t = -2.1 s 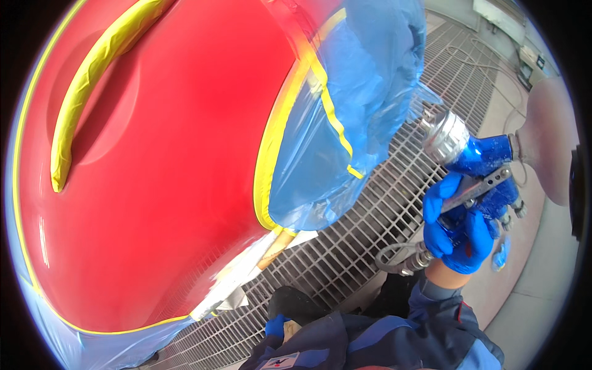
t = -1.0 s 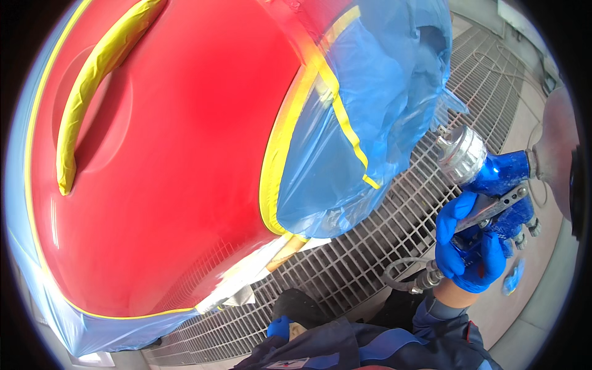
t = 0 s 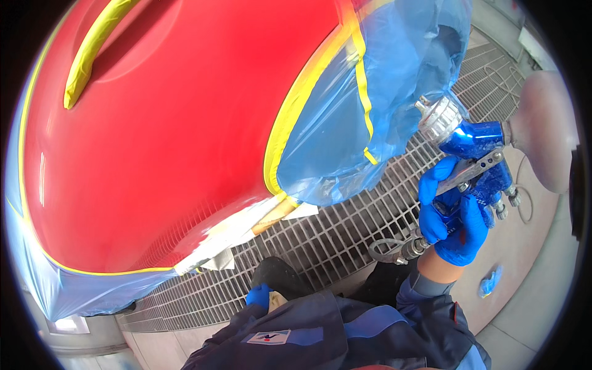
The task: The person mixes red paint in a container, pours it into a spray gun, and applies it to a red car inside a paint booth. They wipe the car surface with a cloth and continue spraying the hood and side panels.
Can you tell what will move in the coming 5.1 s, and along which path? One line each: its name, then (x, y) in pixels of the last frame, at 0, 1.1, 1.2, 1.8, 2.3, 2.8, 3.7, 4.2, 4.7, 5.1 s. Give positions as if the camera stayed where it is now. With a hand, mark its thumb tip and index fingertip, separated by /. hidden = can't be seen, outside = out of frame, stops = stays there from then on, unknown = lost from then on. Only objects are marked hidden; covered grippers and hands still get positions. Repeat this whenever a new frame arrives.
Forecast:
blue spray gun with paint cup: (486, 141) (493, 150) (496, 151) (490, 135) (494, 134) (491, 137) (493, 143) (498, 130) (466, 116) (465, 119)
beige wiping cloth: (277, 301) (275, 298) (274, 299) (275, 298) (275, 298) (275, 298) (268, 298) (99, 142) (87, 156) (85, 158)
grey air hose: (377, 250) (384, 260) (378, 252) (388, 224) (390, 216) (386, 220) (387, 227) (393, 212) (382, 182) (379, 178)
right hand: (469, 201)/(446, 156) (454, 199)/(443, 160) (460, 203)/(444, 156) (470, 182)/(443, 146) (473, 182)/(448, 144) (468, 187)/(443, 148) (468, 194)/(444, 154) (481, 173)/(459, 142) (458, 159)/(428, 138) (457, 156)/(424, 136)

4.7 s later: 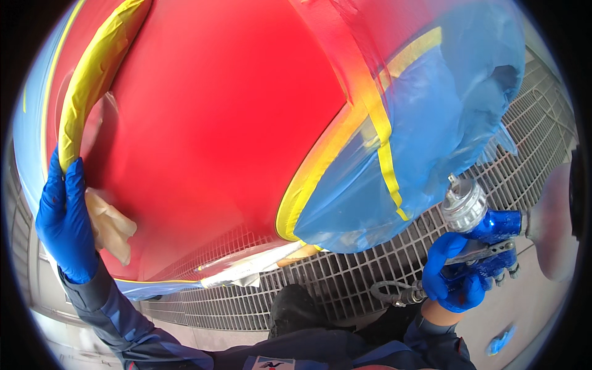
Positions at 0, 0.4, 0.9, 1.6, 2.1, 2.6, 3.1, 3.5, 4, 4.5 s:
blue spray gun with paint cup: (504, 226) (501, 228) (499, 225) (450, 329) (322, 342) (282, 362) (281, 332) (306, 307) outside hidden
beige wiping cloth: (109, 226) (107, 230) (112, 226) (271, 315) (131, 285) (287, 242) (229, 260) (238, 325) hidden hidden
grey air hose: (379, 290) (380, 284) (373, 303) (324, 351) outside outside outside (392, 364) hidden hidden
left hand: (73, 175)/(62, 156) (71, 182)/(59, 162) (77, 171)/(66, 147) (259, 300)/(267, 291) (134, 288)/(133, 272) (291, 243)/(303, 234) (227, 247)/(227, 240) (234, 326)/(236, 326) outside outside
right hand: (472, 283)/(451, 243) (473, 276)/(448, 237) (462, 285)/(447, 239) (407, 350)/(403, 302) (309, 357)/(311, 337) outside/(277, 354) (262, 350)/(265, 335) (276, 323)/(279, 313) outside unknown

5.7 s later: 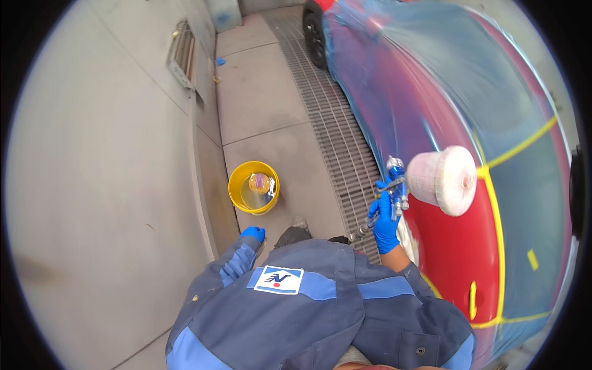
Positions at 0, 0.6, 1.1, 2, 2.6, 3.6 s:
blue spray gun with paint cup: (412, 179) outside outside outside outside outside
beige wiping cloth: hidden (309, 155) (258, 50) (227, 5) hidden hidden
grey air hose: (350, 239) (290, 91) (246, 5) outside outside outside
grey metal booth door: hidden (197, 10) (197, 10) (197, 10) (197, 10) outside
left hand: (263, 229)/(260, 233) (325, 133)/(319, 138) (241, 41)/(260, 46) outside/(225, 2) (223, 18)/(222, 24) outside
right hand: (382, 194)/(379, 186) outside outside outside outside outside

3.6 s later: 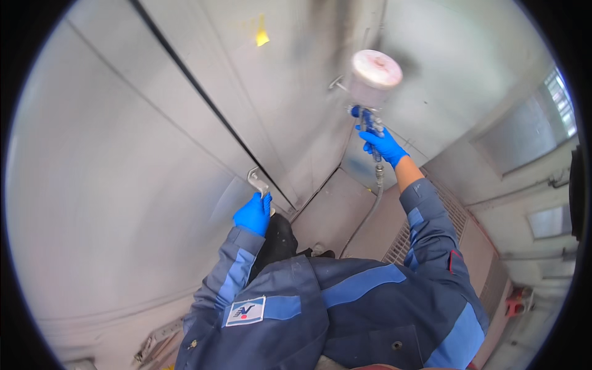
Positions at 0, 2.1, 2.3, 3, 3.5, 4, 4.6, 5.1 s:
beige wiping cloth: hidden hidden (130, 134) (107, 145) (83, 172) (81, 186) (59, 227) (61, 243)
grey metal booth door: (148, 194) hidden (106, 160) hidden hidden hidden hidden hidden
left hand: (269, 197)/(263, 198) (116, 154)/(114, 152) (124, 138)/(120, 138) (108, 146)/(104, 145) (84, 177)/(85, 176) (63, 215)/(65, 210) (62, 245)/(62, 241) (54, 263)/(55, 260)
right hand: (360, 133)/(360, 132) (242, 143)/(247, 141) (173, 130)/(174, 132) (105, 140)/(105, 146) (83, 172)/(78, 173) (80, 186)/(80, 189) (59, 228)/(60, 228) (78, 219)/(79, 217)

